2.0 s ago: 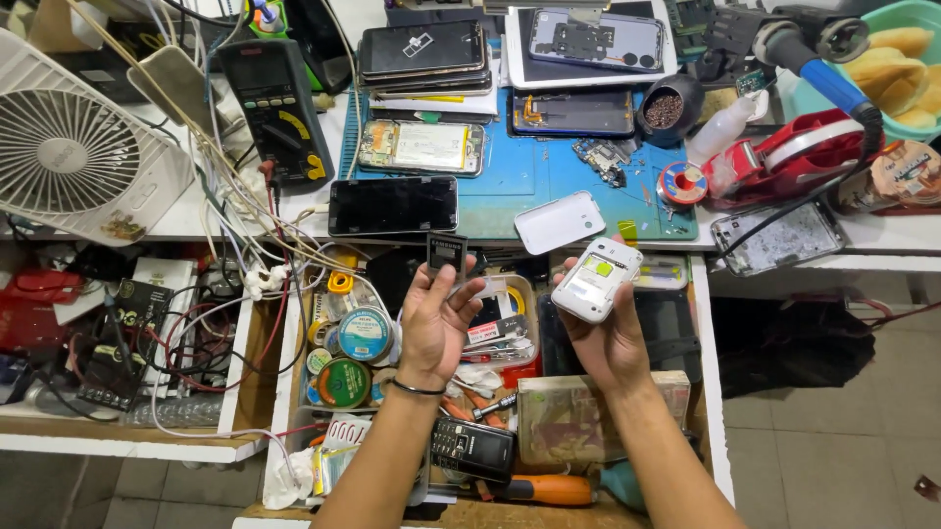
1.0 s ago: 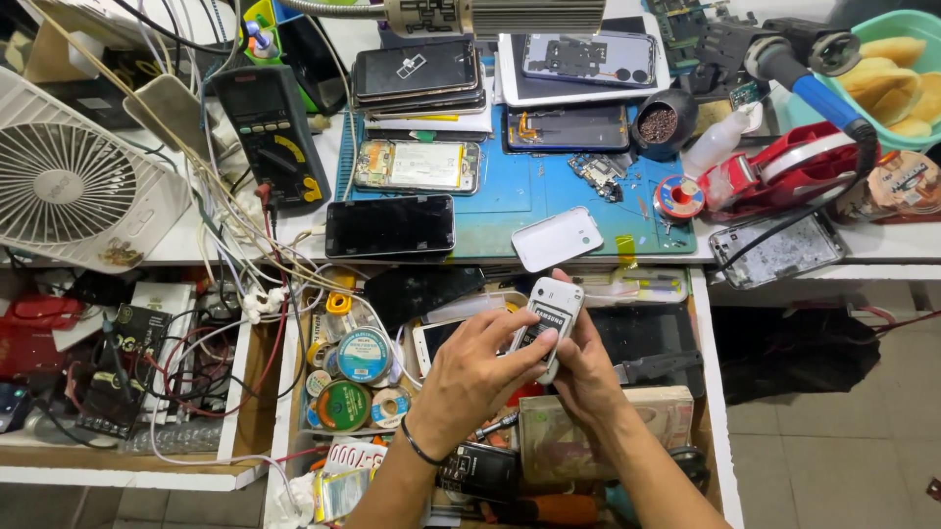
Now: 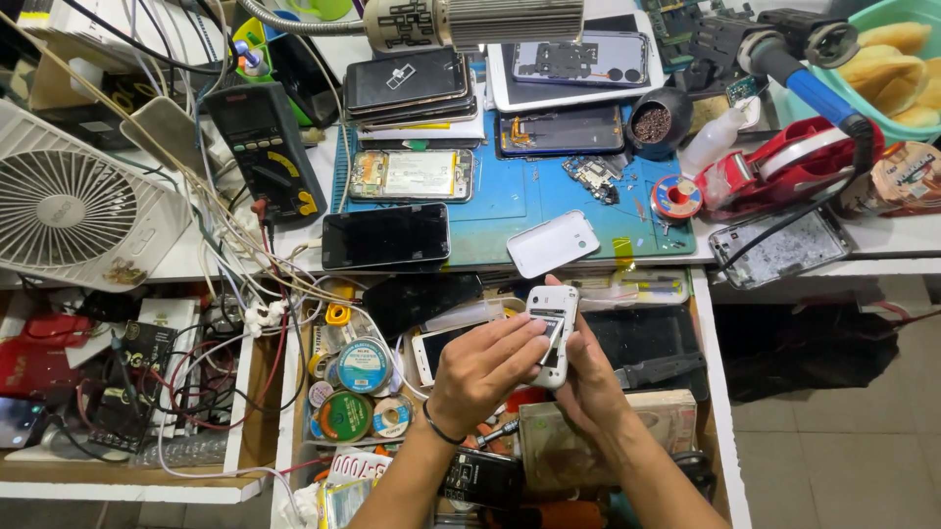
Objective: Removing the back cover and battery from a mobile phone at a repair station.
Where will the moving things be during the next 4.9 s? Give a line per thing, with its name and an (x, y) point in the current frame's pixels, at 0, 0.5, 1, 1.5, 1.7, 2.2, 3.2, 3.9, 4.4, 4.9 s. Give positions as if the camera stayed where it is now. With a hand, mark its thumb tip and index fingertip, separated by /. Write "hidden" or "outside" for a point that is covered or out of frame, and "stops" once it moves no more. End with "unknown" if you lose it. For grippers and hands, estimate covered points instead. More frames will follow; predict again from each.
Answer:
white mobile phone: (548, 334) (531, 351) (609, 302) (583, 305) (579, 305) (575, 312) (522, 294) (542, 308) stops
black Samsung phone battery: (545, 336) (530, 351) (609, 300) (577, 306) (573, 307) (570, 316) hidden hidden hidden hidden
left hand: (542, 368)/(545, 341) (509, 332)/(447, 286) (496, 363)/(543, 321) (567, 340)/(575, 295) (567, 340)/(594, 295) (578, 304)/(596, 292) (534, 304)/(533, 333) (543, 336)/(515, 363) stops
right hand: (576, 335)/(549, 284) (559, 350)/(531, 296) (649, 299)/(596, 280) (619, 308)/(598, 267) (614, 309)/(601, 269) (607, 300)/(564, 278) (560, 314)/(545, 290) (561, 314)/(570, 324) (557, 315)/(567, 324) (562, 314)/(564, 318)

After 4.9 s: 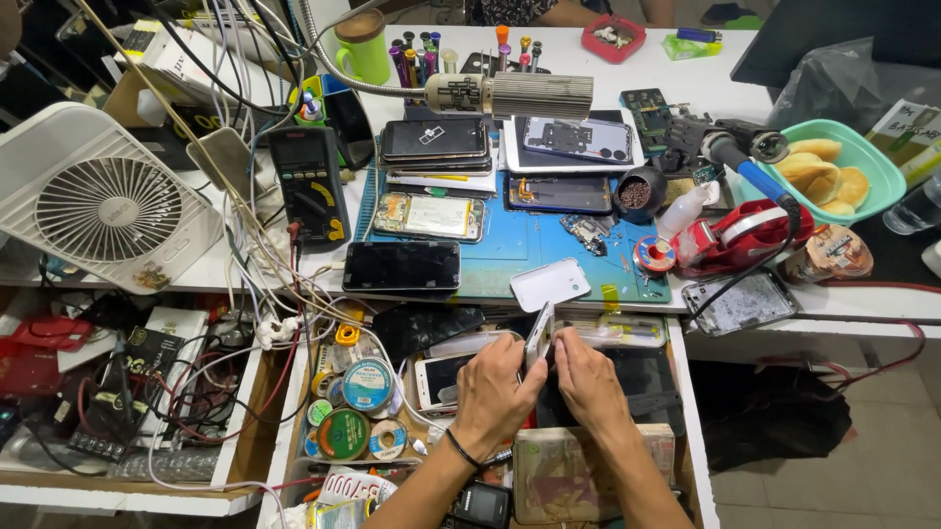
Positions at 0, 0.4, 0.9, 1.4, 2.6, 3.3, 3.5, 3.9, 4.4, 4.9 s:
white mobile phone: (540, 335) (525, 325) (602, 339) (577, 349) (566, 360) (556, 335) (551, 333) (559, 334) (564, 339) (597, 332)
black Samsung phone battery: hidden hidden (511, 366) (569, 362) (562, 366) hidden hidden hidden (559, 348) (596, 339)
left hand: (540, 359)/(513, 378) (531, 330)/(529, 359) (509, 358)/(531, 332) (570, 378)/(576, 373) (607, 371)/(568, 314) (539, 357)/(539, 330) (545, 360)/(540, 333) (553, 370)/(546, 336) (555, 382)/(562, 372) (486, 379)/(516, 367)
right hand: (558, 345)/(558, 349) (581, 334)/(570, 340) (617, 337)/(605, 299) (626, 334)/(562, 307) (614, 342)/(551, 321) (576, 347)/(560, 309) (551, 352)/(565, 309) (560, 347)/(561, 306) (588, 345)/(549, 337) (631, 335)/(583, 310)

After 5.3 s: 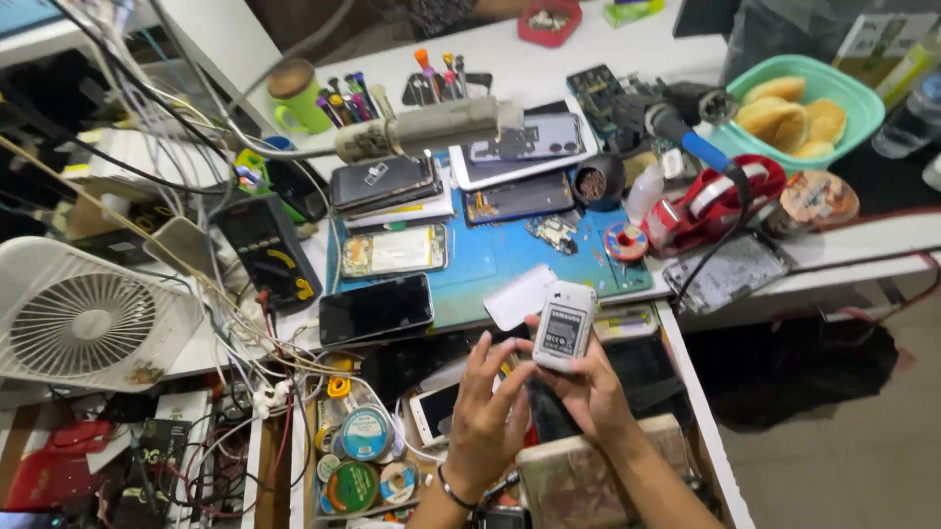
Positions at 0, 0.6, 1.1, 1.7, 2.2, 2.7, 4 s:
white mobile phone: (565, 326) (544, 331) (540, 353) (559, 333) (555, 335) (523, 346) (509, 363)
black Samsung phone battery: (562, 331) (539, 348) (502, 346) (460, 343) (501, 349) hidden (488, 371)
left hand: (522, 389)/(530, 365) (553, 381)/(568, 350) (544, 323)/(553, 307) (461, 346)/(449, 332) (503, 367)/(523, 359) (508, 362)/(515, 397) (510, 387)/(501, 418)
right hand: (561, 363)/(552, 307) (550, 381)/(543, 327) (547, 378)/(536, 327) (551, 353)/(547, 326) (565, 350)/(548, 324) (522, 374)/(521, 335) (528, 370)/(543, 382)

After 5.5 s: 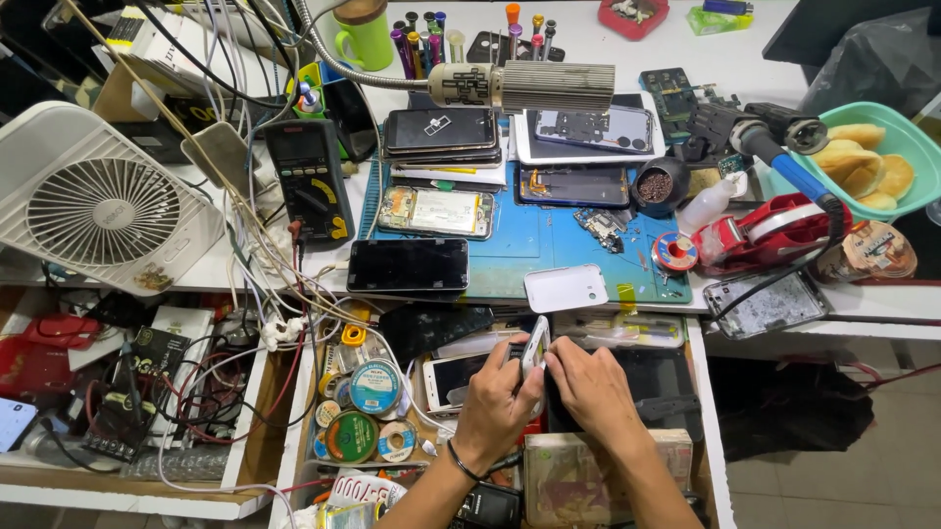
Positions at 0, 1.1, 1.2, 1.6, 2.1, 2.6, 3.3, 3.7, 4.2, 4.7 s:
white mobile phone: (535, 348) (536, 347) (537, 348) (536, 348) (538, 349) (538, 348) (585, 357) (591, 359) (596, 361) (613, 356)
black Samsung phone battery: (516, 351) (518, 351) (518, 352) (518, 353) (520, 351) (519, 352) (503, 332) (492, 320) (554, 334) (592, 329)
metal tweezers: hidden hidden hidden hidden hidden hidden (475, 389) (488, 385) (501, 380) (512, 376)
left hand: (539, 371)/(523, 396) (541, 373)/(526, 389) (541, 374)/(524, 390) (541, 374)/(524, 392) (544, 373)/(530, 389) (542, 374)/(527, 390) (575, 385)/(571, 403) (498, 325)/(502, 300) (548, 356)/(538, 316) (499, 387)/(498, 384)
right hand: (549, 359)/(558, 371) (550, 360)/(563, 372) (551, 356)/(562, 371) (551, 357)/(562, 372) (551, 357)/(560, 366) (550, 357)/(559, 367) (588, 348)/(570, 312) (589, 347)/(571, 328) (593, 348)/(574, 333) (624, 340)/(611, 322)

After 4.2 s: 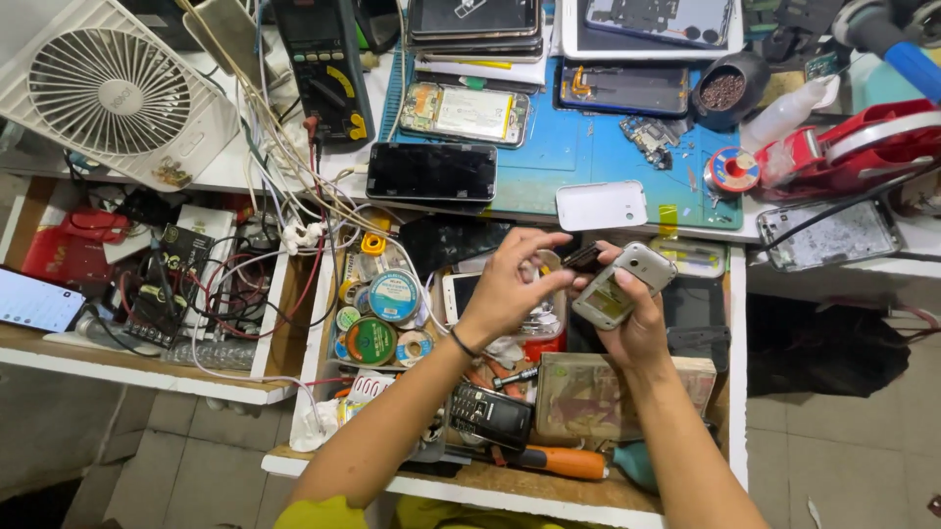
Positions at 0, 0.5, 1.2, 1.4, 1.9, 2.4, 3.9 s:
white mobile phone: (623, 287) (643, 283) (633, 283) stops
black Samsung phone battery: (581, 256) (622, 253) (604, 253) stops
metal tweezers: (520, 301) (531, 299) (568, 260) stops
left hand: (573, 279)/(565, 236) (517, 308)/(517, 305) (558, 272)/(566, 263) stops
right hand: (622, 273)/(602, 256) (657, 267)/(645, 247) (640, 268)/(628, 250) stops

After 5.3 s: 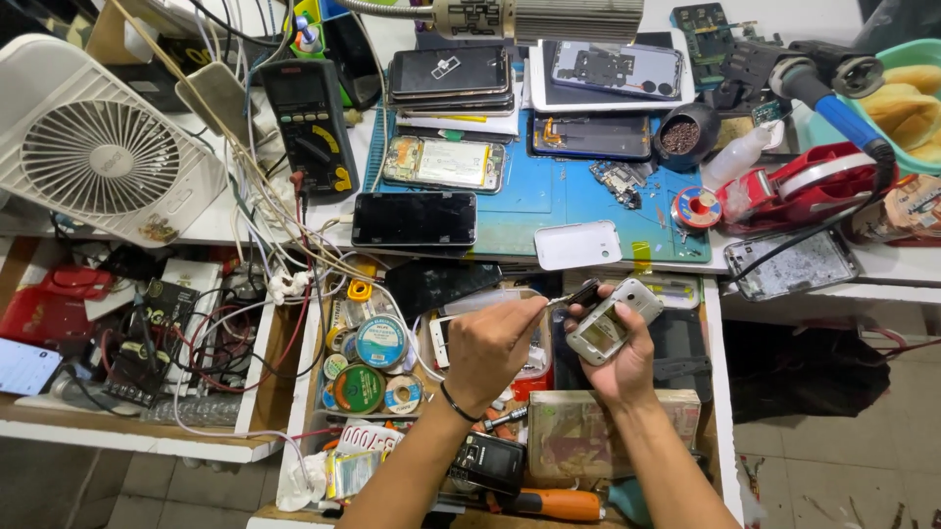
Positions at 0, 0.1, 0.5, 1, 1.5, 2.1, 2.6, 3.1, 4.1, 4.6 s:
white mobile phone: (613, 320) (612, 321) (602, 317) (593, 338) (609, 318) (590, 325) (565, 344) (587, 340) (571, 305) (516, 300)
black Samsung phone battery: (584, 292) (581, 290) (564, 287) (552, 294) (511, 282) (586, 326) (562, 348) (587, 343) hidden hidden
metal tweezers: (551, 303) (537, 289) (534, 315) (508, 338) (481, 361) stops
left hand: (545, 310)/(554, 305) (528, 298)/(537, 296) (555, 321)/(535, 276) (551, 316)/(548, 289) (492, 289)/(497, 268) (568, 336)/(589, 320) (555, 377)/(574, 350) (597, 360)/(593, 344) (554, 330)/(552, 300) (537, 313)/(532, 278)
right hand: (619, 307)/(604, 289) (618, 307)/(604, 288) (643, 304)/(598, 274) (625, 315)/(566, 285) (673, 295)/(603, 264) (639, 309)/(601, 270) (610, 308)/(553, 287) (630, 311)/(577, 285) (578, 319)/(555, 312) (529, 352)/(534, 298)

